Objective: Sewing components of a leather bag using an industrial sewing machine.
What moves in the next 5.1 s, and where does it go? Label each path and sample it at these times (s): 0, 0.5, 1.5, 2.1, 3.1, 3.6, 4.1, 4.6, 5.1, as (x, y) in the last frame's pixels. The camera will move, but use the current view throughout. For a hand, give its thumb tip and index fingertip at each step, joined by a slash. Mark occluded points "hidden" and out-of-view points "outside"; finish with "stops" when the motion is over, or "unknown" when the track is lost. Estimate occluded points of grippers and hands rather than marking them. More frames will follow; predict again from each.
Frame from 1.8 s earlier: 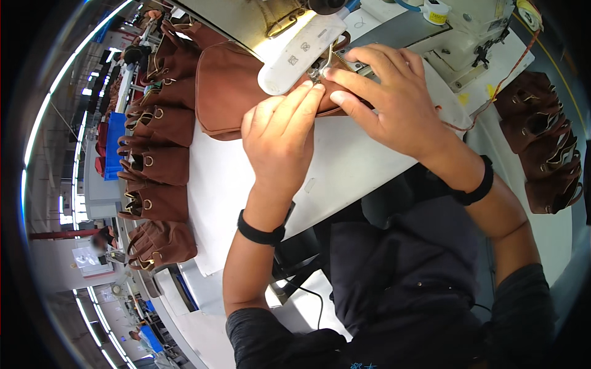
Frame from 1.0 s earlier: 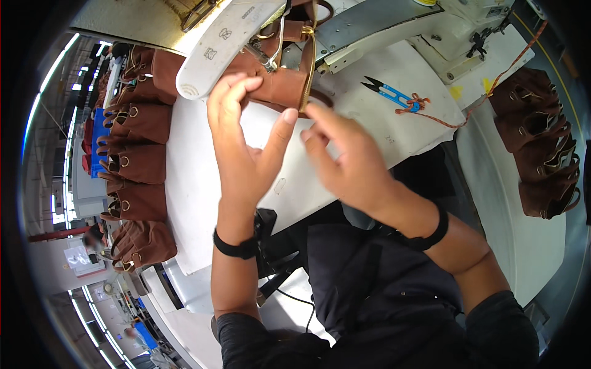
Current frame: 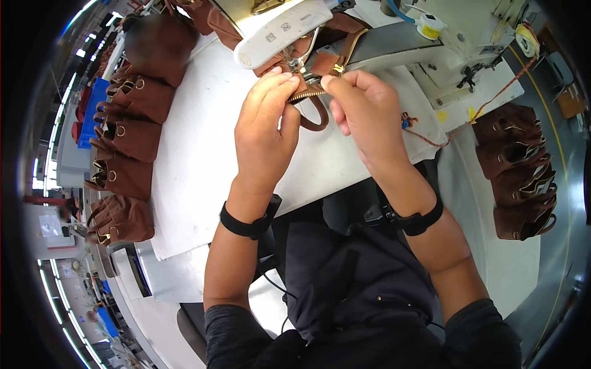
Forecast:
brown leather handbag: (282, 51) (274, 60) (282, 61) (272, 59) (264, 50) (264, 47) (263, 52) (268, 56) (257, 37)
left hand: (286, 100)/(294, 80) (292, 95)/(295, 79) (293, 104)/(297, 88) (294, 105)/(298, 86) (291, 94)/(293, 77) (293, 96)/(292, 74) (290, 98)/(290, 74) (290, 96)/(293, 74) (289, 102)/(286, 70)
right hand: (327, 79)/(335, 96) (311, 53)/(323, 49) (307, 84)/(306, 102) (313, 86)/(317, 100) (316, 80)/(308, 102) unknown

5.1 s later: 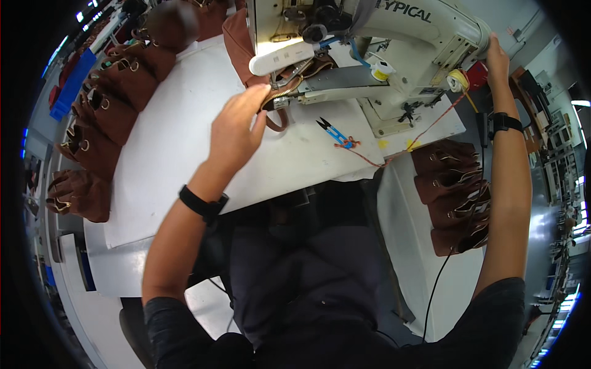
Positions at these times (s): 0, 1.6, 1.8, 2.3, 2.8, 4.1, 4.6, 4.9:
brown leather handbag: (254, 55) (169, 99) (162, 138) (161, 171) (161, 176) (201, 159) (199, 153) (200, 154)
blue thread snips: (336, 135) (327, 127) (328, 128) (256, 154) (240, 152) (348, 132) stops
left hand: (262, 113)/(268, 86) (182, 119)/(181, 108) (187, 147)/(186, 130) (202, 189)/(209, 159) (195, 196)/(206, 163) (161, 208)/(135, 184) (113, 150)/(119, 140) (146, 134)/(152, 124)
right hand: (494, 35)/(492, 43) (333, 135)/(332, 122) (332, 135)/(328, 123) (253, 156)/(257, 152) (236, 152)/(242, 152) (345, 132)/(346, 122) stops

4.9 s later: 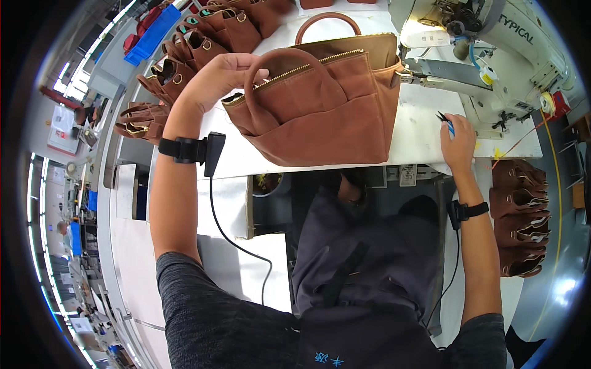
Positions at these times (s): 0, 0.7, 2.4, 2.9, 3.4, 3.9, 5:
brown leather handbag: (319, 106) (288, 113) (300, 101) (266, 160) (270, 160) (300, 161) (287, 151)
left hand: (266, 74)/(270, 67) (228, 73)/(235, 83) (196, 123)/(213, 136) (234, 204)/(207, 158) (240, 197)/(212, 156) (235, 198)/(207, 160) (229, 213)/(228, 167)
right hand: (445, 126)/(448, 117) (449, 125)/(450, 116) (383, 141)/(378, 107) (347, 178)/(336, 159) (356, 199)/(351, 167) (342, 212)/(342, 160) (365, 187)/(370, 175)

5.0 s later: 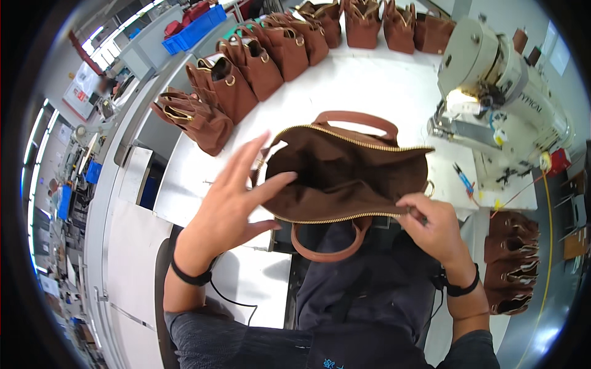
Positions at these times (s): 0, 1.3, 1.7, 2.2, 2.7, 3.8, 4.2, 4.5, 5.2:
brown leather handbag: (346, 175) (374, 152) (396, 54) (399, 33) (391, 19) hidden hidden hidden hidden
brown leather handbag: (196, 122) (196, 122) (196, 122) (196, 122) (196, 122) (281, 164) (273, 163) (339, 169) (382, 162)
left hand: (271, 220)/(289, 177) (309, 140)/(295, 138) (378, 45)/(367, 48) (406, 28)/(395, 18) (378, 64)/(377, 35) (237, 193)/(217, 180) (241, 202)/(232, 184) (299, 209)/(293, 190) (316, 195)/(342, 190)
right hand: (398, 216)/(404, 207) (437, 181)/(438, 151) (434, 186)/(439, 166) (433, 207)/(435, 189) (437, 192)/(439, 175) (440, 171)/(439, 161) (437, 177)/(440, 166) (402, 222)/(395, 217) (410, 195)/(389, 202)

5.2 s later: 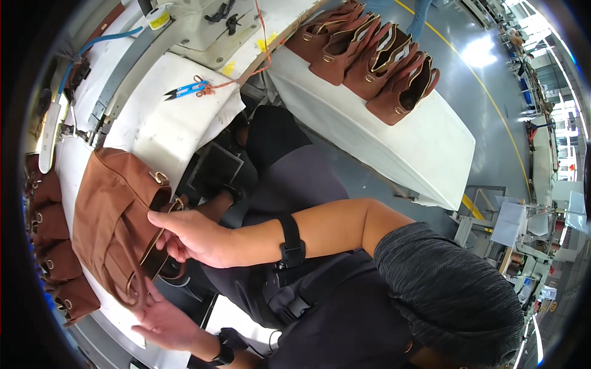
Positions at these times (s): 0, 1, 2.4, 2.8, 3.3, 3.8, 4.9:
brown leather handbag: (120, 221) (105, 215) (90, 210) (68, 179) (72, 177) (70, 173) (81, 164)
left hand: (136, 318)/(132, 294) (120, 193)/(135, 173) (82, 226)/(85, 199) (50, 166)/(58, 138) (46, 148)/(55, 119) (53, 170)/(64, 133) (81, 145)/(92, 115)
right hand: (150, 214)/(157, 236) (141, 170)/(135, 182) (137, 161)/(134, 158) (98, 95)/(96, 91) (90, 104)/(95, 100) (88, 109)/(91, 106) (111, 98)/(107, 89)

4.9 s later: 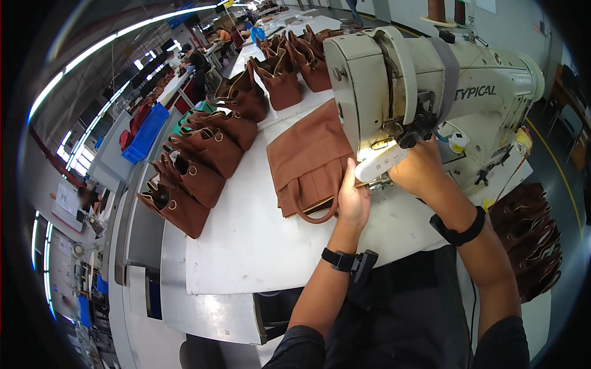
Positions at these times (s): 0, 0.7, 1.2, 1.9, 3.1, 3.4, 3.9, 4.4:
brown leather handbag: (312, 161) (313, 162) (322, 174) (330, 186) (328, 175) (331, 173) (328, 171) (342, 178)
left hand: (346, 162)/(369, 152) (349, 161)/(357, 150) (347, 173)/(358, 190) (354, 188)/(365, 207) (367, 188)/(358, 196) (367, 185)/(358, 193) (369, 190)/(364, 193) (335, 177)/(331, 182)
right hand: (391, 157)/(390, 146) (376, 148)/(383, 149) (380, 146)/(384, 142) (383, 156)/(387, 150) stops

